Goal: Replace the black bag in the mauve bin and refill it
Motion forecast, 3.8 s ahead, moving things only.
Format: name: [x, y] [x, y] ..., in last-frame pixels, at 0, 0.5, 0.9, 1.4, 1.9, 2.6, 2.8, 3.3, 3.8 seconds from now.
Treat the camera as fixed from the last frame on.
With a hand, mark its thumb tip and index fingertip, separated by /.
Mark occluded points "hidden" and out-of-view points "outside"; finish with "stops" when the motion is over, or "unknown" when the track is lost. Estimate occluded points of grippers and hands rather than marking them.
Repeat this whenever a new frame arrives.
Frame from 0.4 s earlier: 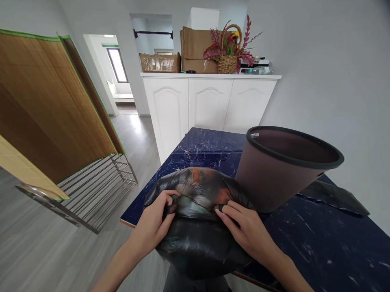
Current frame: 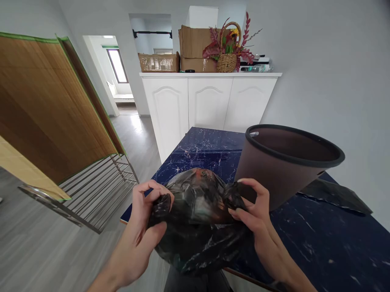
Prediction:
filled black trash bag: [195, 221] [201, 231] [193, 231] [194, 239] [198, 223] [195, 238] [193, 238] [195, 237] [195, 234]
left hand: [161, 212]/[163, 197] [181, 202]/[195, 215] [191, 210]/[198, 213] [178, 217]/[192, 214] [205, 258]/[214, 232] [180, 222]/[185, 229] [177, 209]/[181, 224] [185, 214]/[192, 224] [189, 188]/[190, 198]
right hand: [237, 201]/[235, 181] [228, 191]/[206, 198] [209, 193]/[195, 199] [182, 218]/[180, 190] unknown

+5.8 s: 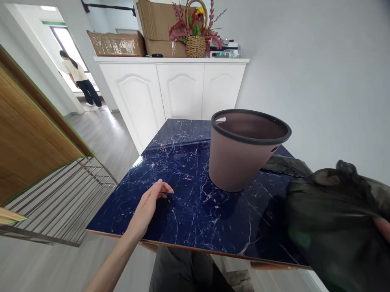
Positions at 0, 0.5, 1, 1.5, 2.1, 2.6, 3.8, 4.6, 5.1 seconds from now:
mauve bin with black rim: [245, 149] [245, 149] [245, 149] [244, 143] [213, 142] stops
left hand: [166, 181]/[171, 191] [186, 159]/[186, 169] [185, 148]/[183, 156] [185, 150]/[183, 159] [184, 154]/[182, 160] [183, 159]/[182, 164] [185, 163]/[187, 165] [186, 164]/[183, 167] [185, 164]/[184, 168]

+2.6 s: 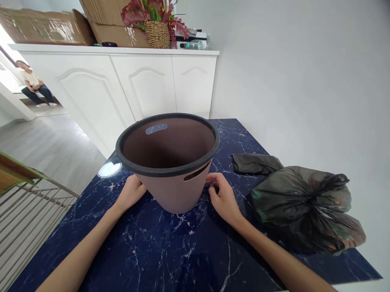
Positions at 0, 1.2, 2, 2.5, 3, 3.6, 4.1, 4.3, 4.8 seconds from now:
empty black bin liner: [256, 164] [256, 164] [256, 164] [256, 164] [256, 164] [254, 166] [246, 170] [242, 172] [242, 172]
right hand: [211, 186]/[205, 180] [203, 168]/[206, 175] [210, 171]/[222, 162] [213, 173]/[221, 163] [211, 173]/[215, 162] [213, 171]/[226, 162] unknown

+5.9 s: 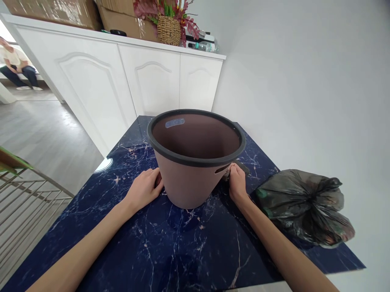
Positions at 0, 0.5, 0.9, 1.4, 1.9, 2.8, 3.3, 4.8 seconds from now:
empty black bin liner: [241, 171] [237, 232] [283, 254] [329, 277] outside hidden hidden hidden
left hand: [163, 180]/[160, 184] [162, 180]/[159, 183] [147, 170]/[144, 168] [238, 258]/[248, 231] [226, 267]/[209, 289] [257, 268]/[220, 229] [280, 275]/[244, 242] outside
right hand: [224, 162]/[224, 164] [244, 215]/[249, 233] [288, 228]/[289, 241] [317, 229]/[317, 244] [324, 214]/[318, 213] outside outside unknown

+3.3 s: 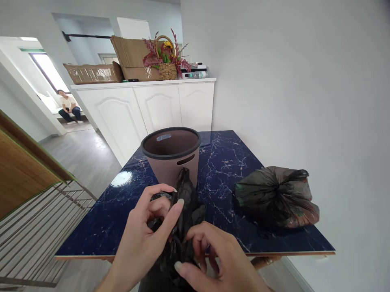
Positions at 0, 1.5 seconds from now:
left hand: [179, 200]/[173, 192] [179, 226]/[173, 250]

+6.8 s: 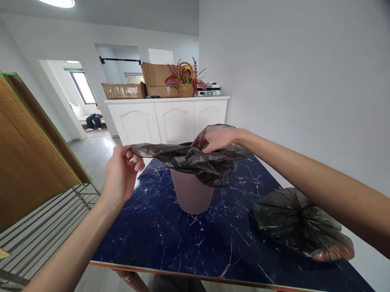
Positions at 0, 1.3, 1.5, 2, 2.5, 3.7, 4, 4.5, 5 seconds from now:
mauve bin with black rim: [193, 187] [193, 187] [193, 187] [193, 187] [193, 187] [236, 176] [251, 174] [252, 175] [254, 174]
empty black bin liner: [195, 157] [195, 165] [193, 166] [193, 177] [194, 174] [235, 165] [252, 162] [253, 162] [255, 160]
left hand: [133, 146]/[124, 158] [166, 170]/[164, 173] [159, 162]/[158, 166] [165, 189]/[165, 186] [166, 205]/[171, 198] [151, 192]/[152, 196] [152, 192]/[153, 197] stops
right hand: [196, 150]/[195, 145] [215, 148]/[202, 155] [218, 165]/[211, 150] [224, 195]/[220, 191] [220, 212]/[217, 211] [248, 163]/[249, 159] [261, 160]/[263, 155] [252, 141]/[254, 149] [243, 138]/[249, 143]

